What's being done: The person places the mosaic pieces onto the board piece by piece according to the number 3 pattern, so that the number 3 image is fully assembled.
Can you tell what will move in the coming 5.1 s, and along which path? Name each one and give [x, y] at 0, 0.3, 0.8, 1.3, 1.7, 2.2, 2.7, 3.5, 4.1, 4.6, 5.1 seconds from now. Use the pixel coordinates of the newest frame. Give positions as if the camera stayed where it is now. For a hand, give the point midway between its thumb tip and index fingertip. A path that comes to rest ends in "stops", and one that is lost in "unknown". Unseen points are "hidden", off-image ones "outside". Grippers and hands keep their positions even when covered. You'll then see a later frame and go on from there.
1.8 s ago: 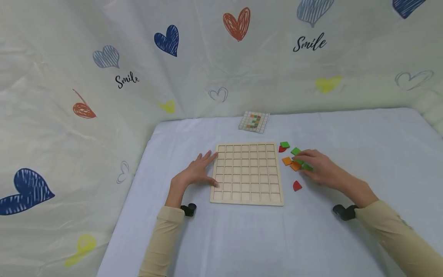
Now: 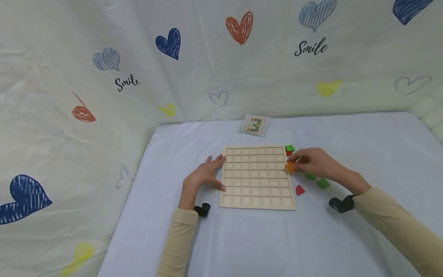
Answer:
orange square tile: [290, 167] [279, 162] [260, 157] [250, 157] [245, 157] stops
right hand: [297, 167] [286, 163] [268, 156] [257, 156] [252, 157] [252, 159] [253, 158] [268, 154] [283, 152] [296, 148] [297, 150]

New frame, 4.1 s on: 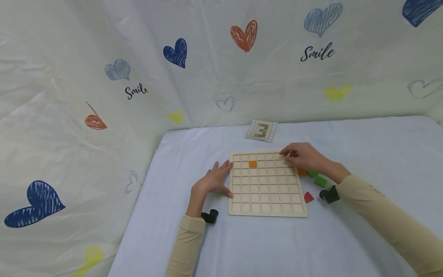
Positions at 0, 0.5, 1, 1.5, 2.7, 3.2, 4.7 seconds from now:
green square tile: [296, 153] [296, 153] [299, 154] [299, 155] [284, 156] [275, 159] [261, 164]
right hand: [289, 158] [303, 154] [304, 155] [305, 153] [292, 157] [283, 160] [268, 165]

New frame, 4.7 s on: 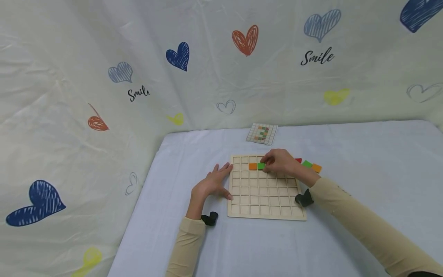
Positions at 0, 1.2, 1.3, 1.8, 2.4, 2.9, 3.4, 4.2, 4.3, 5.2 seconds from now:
red quarter-circle tile: [298, 160] [298, 160] [298, 160] [298, 160] [299, 162] [300, 162] [297, 160] [282, 163] [280, 163] [269, 166]
right hand: [269, 167] [291, 164] [294, 163] [304, 162] [303, 164] [305, 164] [301, 161] [287, 163] [285, 163] [274, 165]

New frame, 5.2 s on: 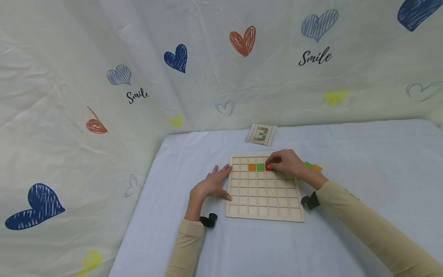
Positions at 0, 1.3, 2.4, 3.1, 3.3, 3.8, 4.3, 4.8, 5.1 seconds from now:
green square tile: [312, 177] [312, 177] [312, 177] [312, 177] [311, 177] [313, 176] [311, 175] [303, 173] [299, 173]
right hand: [274, 165] [281, 163] [304, 171] [313, 176] [315, 178] [317, 176] [317, 172] [311, 173] [306, 174]

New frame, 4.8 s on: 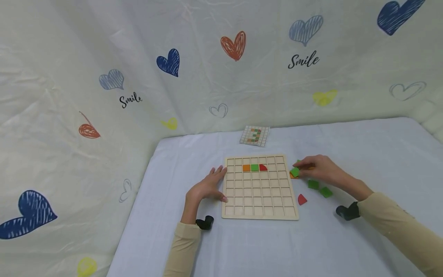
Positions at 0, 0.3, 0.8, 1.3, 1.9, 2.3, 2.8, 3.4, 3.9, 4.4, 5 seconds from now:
green square tile: [295, 172] [291, 172] [280, 172] [270, 173] [265, 174] stops
right hand: [303, 172] [298, 173] [287, 172] [277, 173] [272, 174] [271, 175] [272, 175] [279, 173] [291, 172] [297, 173] [299, 175]

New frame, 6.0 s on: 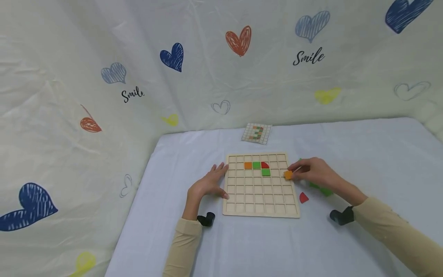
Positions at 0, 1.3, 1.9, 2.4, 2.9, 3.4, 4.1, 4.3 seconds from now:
orange square tile: [289, 175] [268, 180] stops
right hand: [296, 175] [275, 180] [273, 182] [275, 181] [288, 180] [301, 185] [307, 197] [307, 198]

